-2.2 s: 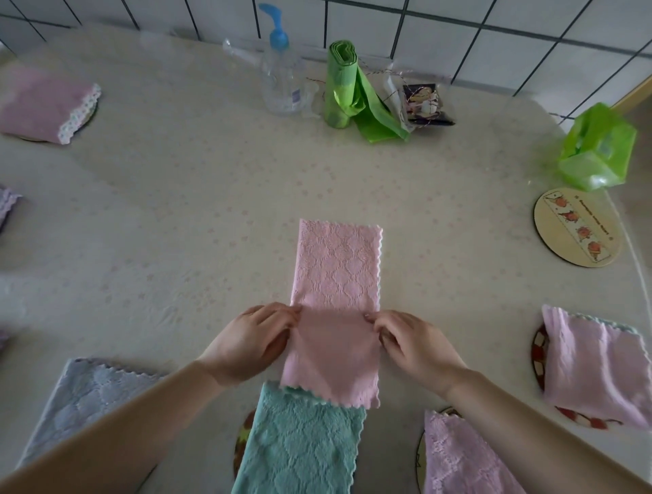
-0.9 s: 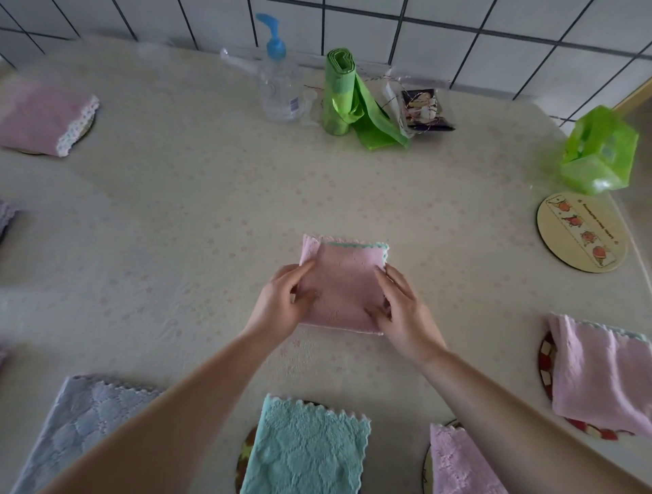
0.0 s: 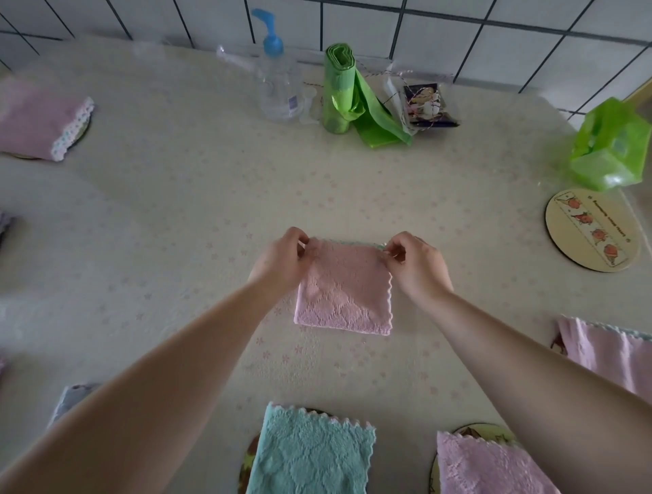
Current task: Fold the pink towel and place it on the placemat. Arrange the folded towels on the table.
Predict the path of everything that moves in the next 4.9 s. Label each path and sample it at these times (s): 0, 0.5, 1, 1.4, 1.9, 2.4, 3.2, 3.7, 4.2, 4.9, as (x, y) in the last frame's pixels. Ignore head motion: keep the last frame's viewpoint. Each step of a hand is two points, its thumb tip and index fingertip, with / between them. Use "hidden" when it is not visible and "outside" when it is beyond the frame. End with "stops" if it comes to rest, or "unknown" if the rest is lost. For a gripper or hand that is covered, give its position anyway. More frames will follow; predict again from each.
pink towel: (345, 287) (346, 287) (346, 286) (345, 285) (382, 330) (558, 330) (584, 230) (587, 230) (600, 228) (600, 230)
pink towel with green edge: (611, 356) (611, 356) (611, 356) (611, 356) (611, 356) (611, 356) (611, 356) (611, 356) (611, 356) (619, 381)
left hand: (316, 239)/(307, 244) (318, 264)/(325, 243) (336, 283)/(322, 242) (300, 285)/(286, 256) (339, 323)/(337, 321) (514, 329)/(538, 318) (562, 233)/(575, 210) (561, 228)/(562, 204) (562, 260)/(554, 247) (569, 346)/(564, 367)
right hand: (385, 254)/(385, 252) (374, 253)/(374, 229) (356, 290)/(365, 247) (380, 292)/(390, 273) (422, 334)/(421, 337) (615, 351)/(619, 338) (625, 239)/(616, 213) (634, 242)/(634, 214) (649, 279)/(648, 254) (651, 369)/outside

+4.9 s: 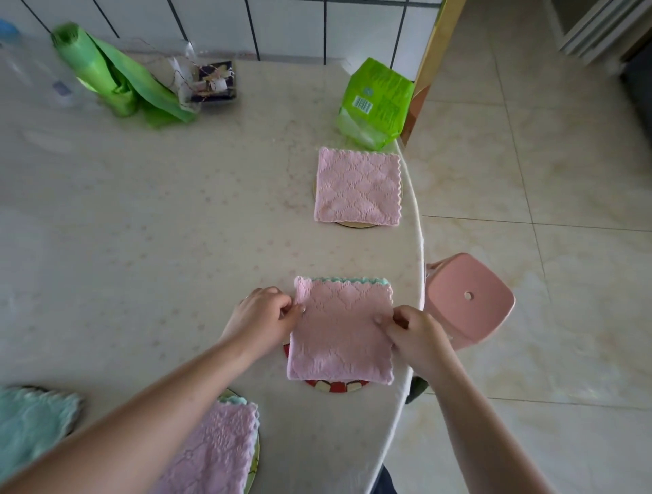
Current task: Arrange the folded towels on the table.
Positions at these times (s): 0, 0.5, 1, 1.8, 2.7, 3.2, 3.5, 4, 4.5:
pink towel: (212, 450) (212, 450) (212, 450) (222, 438) (226, 429) (258, 427) stops
mint green towel: (31, 428) (31, 428) (31, 428) (31, 428) (31, 428) (31, 428) (25, 446) (20, 453) (22, 455)
left hand: (302, 301)/(279, 320) (328, 354)/(315, 297) (209, 359)/(209, 330) (150, 431)/(121, 450) outside/(158, 424) outside outside outside outside
right hand: (376, 315)/(392, 336) (344, 349)/(357, 307) (316, 400)/(328, 354) (232, 445)/(243, 448) outside/(223, 429) (44, 482)/(72, 442) (38, 466)/(43, 474) (32, 469)/outside (23, 472)/(43, 482)

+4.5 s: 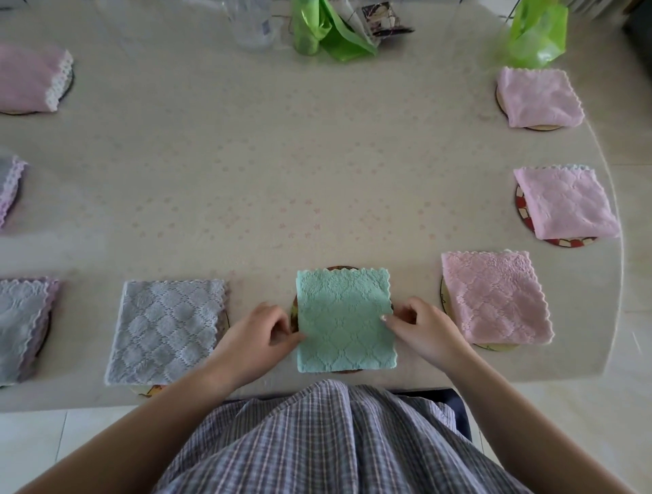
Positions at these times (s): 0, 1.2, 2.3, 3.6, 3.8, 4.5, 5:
mint green towel: (345, 319) (366, 311) stops
gray quilted towel: (168, 331) (190, 331) (192, 338) (220, 334) stops
gray towel with pink edge: (23, 329) (23, 329) (23, 329) (20, 326) (8, 327) outside outside
left hand: (307, 331)/(287, 336) (105, 363)/(111, 362) (123, 374)/(105, 378) outside outside outside outside
right hand: (382, 315)/(395, 323) (212, 338)/(220, 346) (211, 348)/(218, 362) (32, 340)/(52, 337) (27, 343)/(24, 357) (17, 352)/(7, 367) (14, 318)/(36, 318)

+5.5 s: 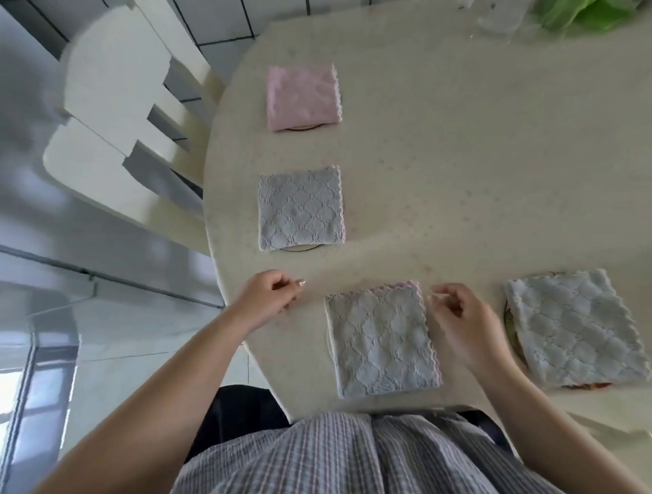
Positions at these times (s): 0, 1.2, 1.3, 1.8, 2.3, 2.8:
left hand: (301, 280)/(296, 294) (267, 179)/(265, 174) (264, 152)/(262, 149) (275, 80)/(275, 78) (271, 82)/(279, 75) (293, 115)/(297, 87)
right hand: (431, 295)/(430, 291) (318, 244)/(338, 222) (329, 221)/(342, 202) (321, 122)/(339, 109) (321, 120)/(332, 107) (291, 129)/(310, 113)

